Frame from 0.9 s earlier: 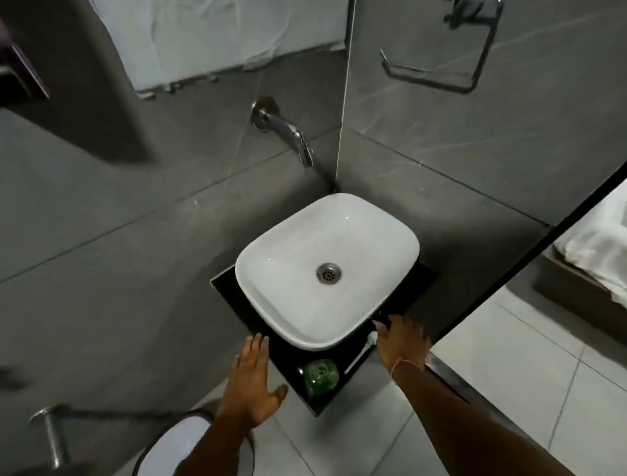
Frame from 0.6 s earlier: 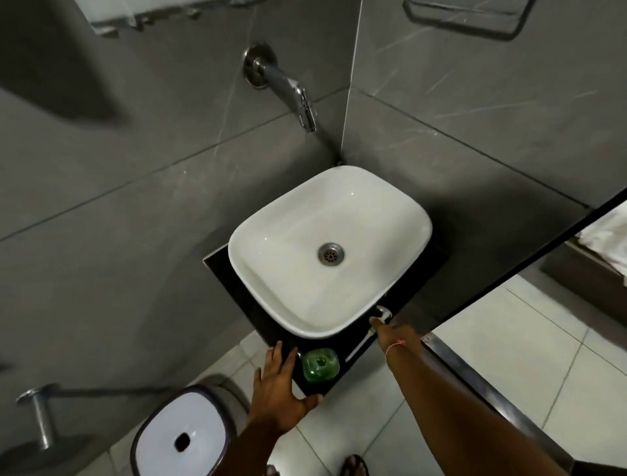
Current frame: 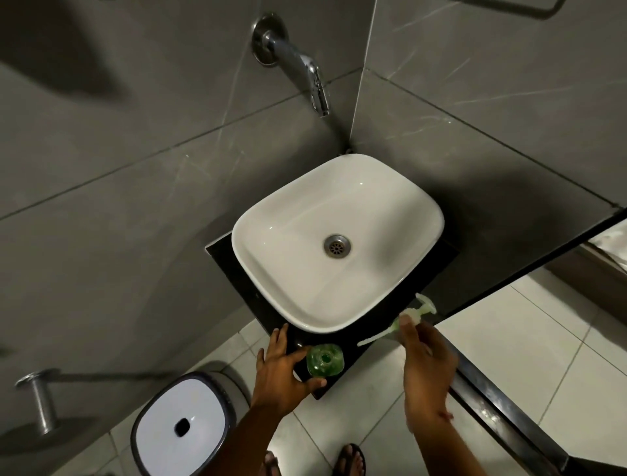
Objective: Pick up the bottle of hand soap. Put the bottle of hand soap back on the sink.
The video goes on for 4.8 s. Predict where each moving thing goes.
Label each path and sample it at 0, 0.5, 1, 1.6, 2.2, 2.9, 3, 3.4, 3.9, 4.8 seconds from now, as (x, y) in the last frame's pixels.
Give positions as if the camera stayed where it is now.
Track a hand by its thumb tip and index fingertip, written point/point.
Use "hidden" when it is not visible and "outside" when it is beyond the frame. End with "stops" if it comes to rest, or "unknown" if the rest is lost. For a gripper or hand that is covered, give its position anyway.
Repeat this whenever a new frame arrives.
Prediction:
white soap pump with dip tube: (409, 318) (335, 346) (324, 357) (325, 355) (326, 355) (326, 354) (326, 355) (325, 352) (331, 355) (329, 356)
right hand: (401, 319)/(400, 321) (330, 357)/(338, 342) (315, 367)/(330, 358) (311, 365)/(327, 360) (309, 366)/(326, 345) (320, 365)/(327, 350) (313, 364)/(328, 355) (322, 366)/(323, 347) (313, 364)/(334, 351) (315, 366)/(324, 346)

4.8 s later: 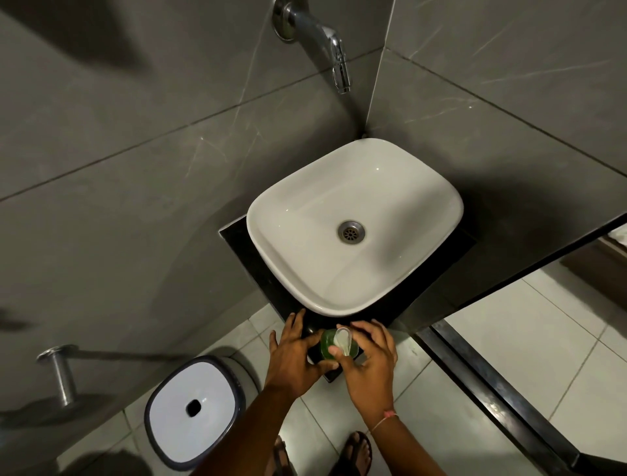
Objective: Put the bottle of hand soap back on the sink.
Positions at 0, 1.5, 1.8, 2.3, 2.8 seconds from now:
right hand: (330, 348)/(339, 328) (320, 340)/(342, 336) (329, 348)/(340, 330) (358, 344)/(358, 320) (347, 334)/(343, 314)

